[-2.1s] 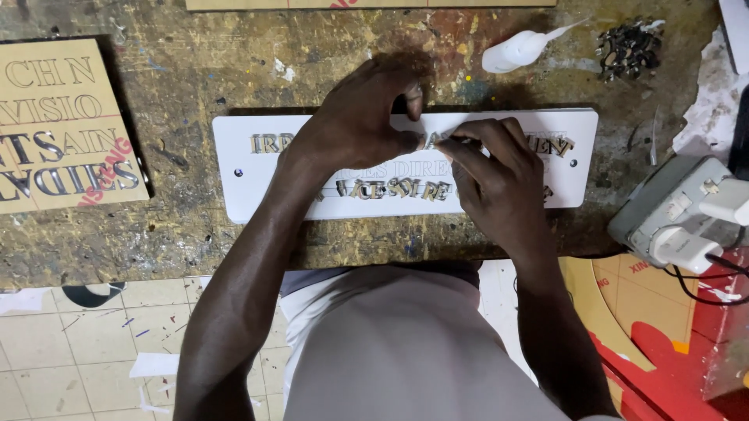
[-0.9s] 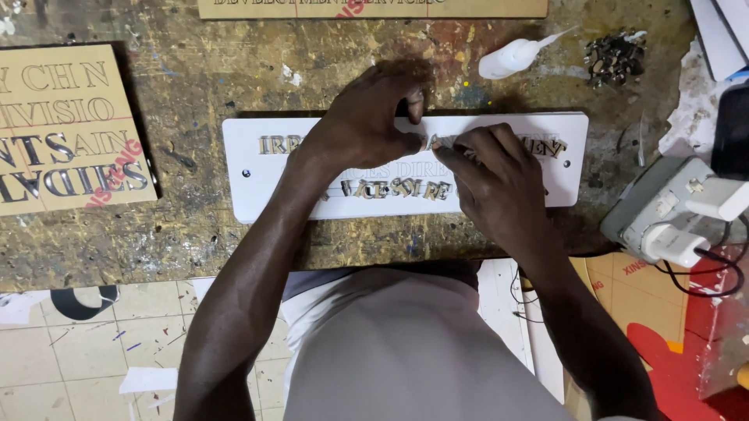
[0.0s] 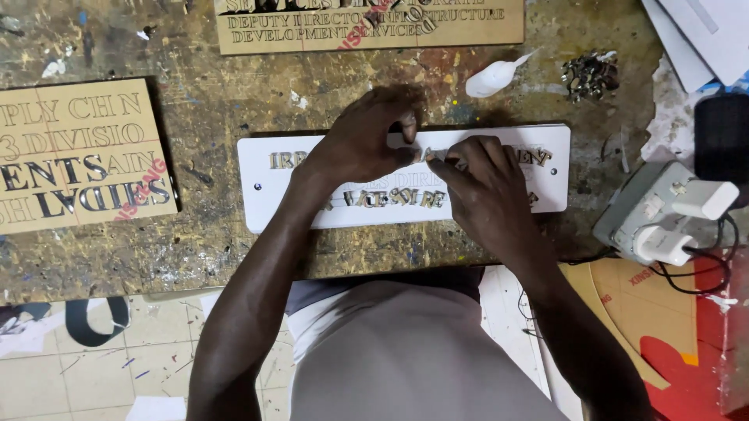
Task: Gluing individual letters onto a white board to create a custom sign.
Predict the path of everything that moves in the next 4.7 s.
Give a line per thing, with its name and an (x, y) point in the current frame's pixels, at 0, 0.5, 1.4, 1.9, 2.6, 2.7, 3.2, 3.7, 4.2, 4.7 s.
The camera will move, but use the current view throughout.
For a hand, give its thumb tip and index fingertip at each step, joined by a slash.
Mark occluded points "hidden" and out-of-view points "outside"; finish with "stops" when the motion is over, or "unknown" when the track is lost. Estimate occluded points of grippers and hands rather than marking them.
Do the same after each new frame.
right hand: (455, 176)/(431, 173) (457, 171)/(436, 165) (458, 171)/(434, 159) (461, 175)/(433, 162) (468, 185)/(436, 174) (468, 183)/(436, 173) (482, 181)/(450, 158) (485, 177)/(463, 156) (472, 172)/(457, 151) (496, 177)/(483, 155)

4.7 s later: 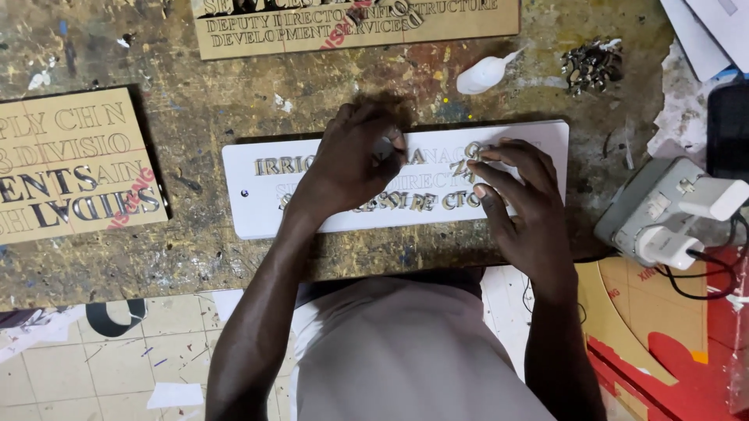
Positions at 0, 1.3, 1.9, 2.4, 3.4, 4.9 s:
white squeeze glue bottle: (482, 76) (482, 76) (482, 76) (482, 76) (482, 76) (549, 136)
gold cut-out letter N: (459, 168) (459, 168) (459, 168) (459, 168) hidden (420, 160)
left hand: (406, 157)/(404, 148) (404, 159)/(401, 149) (403, 159)/(400, 149) (403, 157)/(404, 153) (433, 170)/(467, 155) (408, 176)/(416, 148)
right hand: (482, 183)/(468, 160) (485, 186)/(472, 166) (485, 189)/(472, 167) (490, 197)/(476, 176) (522, 114)/(579, 51) (546, 142)/(548, 105)

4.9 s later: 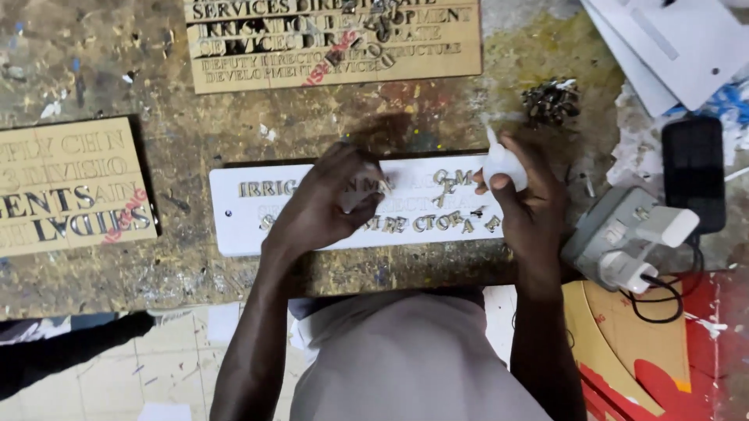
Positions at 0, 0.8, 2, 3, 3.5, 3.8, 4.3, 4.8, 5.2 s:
white squeeze glue bottle: (503, 167) (498, 172) (490, 182) (485, 181) stops
right hand: (498, 173)/(502, 139) (493, 178)/(502, 161) (482, 182)/(490, 170) (478, 181)/(488, 168) (474, 182)/(485, 167) (474, 182)/(484, 166) (476, 183)/(486, 168) (471, 186)/(482, 173) (471, 187)/(482, 172)

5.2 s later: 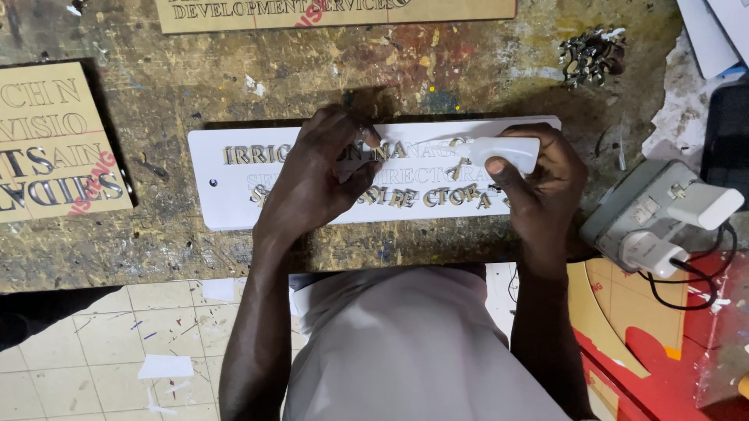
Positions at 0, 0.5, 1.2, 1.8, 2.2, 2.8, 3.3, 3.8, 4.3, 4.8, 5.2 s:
white squeeze glue bottle: (503, 154) (503, 156) (516, 155) (516, 154) (514, 152) (517, 150) (535, 137) (516, 62) stops
gold cut-out letter N: hidden hidden hidden hidden hidden hidden hidden (410, 165) (415, 161) (418, 155) (418, 144)
left hand: (371, 168)/(376, 145) (372, 168)/(377, 145) (373, 169)/(377, 147) (371, 169)/(376, 144) (368, 170)/(377, 145) (370, 167)/(378, 144) (371, 168)/(378, 145) (399, 178)/(401, 155) (406, 179)/(406, 150) (401, 171)/(407, 134) (406, 165)/(406, 121)
right hand: (495, 161)/(508, 144) (497, 163)/(509, 147) (506, 160)/(519, 143) (507, 153)/(518, 142) (506, 154)/(517, 142) (508, 154)/(521, 140) (525, 156)/(564, 127) (505, 78)/(521, 44) (456, 167)/(458, 150) (428, 162)/(429, 143) (429, 150)/(428, 133)

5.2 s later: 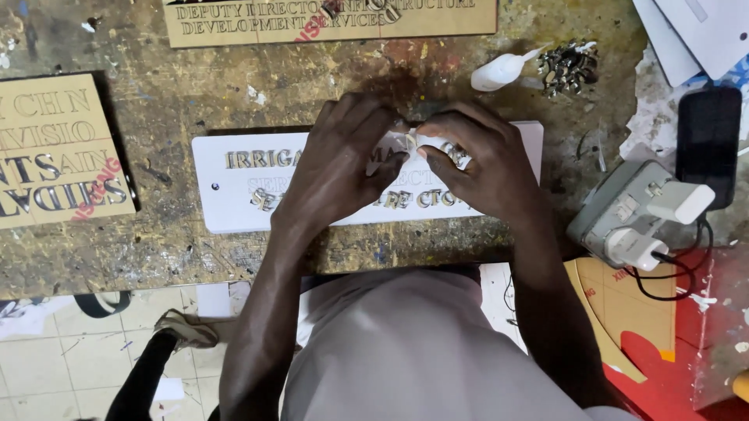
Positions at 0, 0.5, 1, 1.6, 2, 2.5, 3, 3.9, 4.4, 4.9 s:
left hand: (400, 162)/(399, 120) (392, 136)/(393, 128) (392, 137)/(391, 135) (395, 140)/(389, 135) (399, 139)/(392, 134) (397, 139)/(386, 137) stops
right hand: (421, 147)/(420, 130) (422, 155)/(416, 144) (419, 157)/(414, 148) (418, 156)/(413, 145) (417, 161)/(414, 149) (418, 159)/(413, 147) (416, 158)/(413, 145) stops

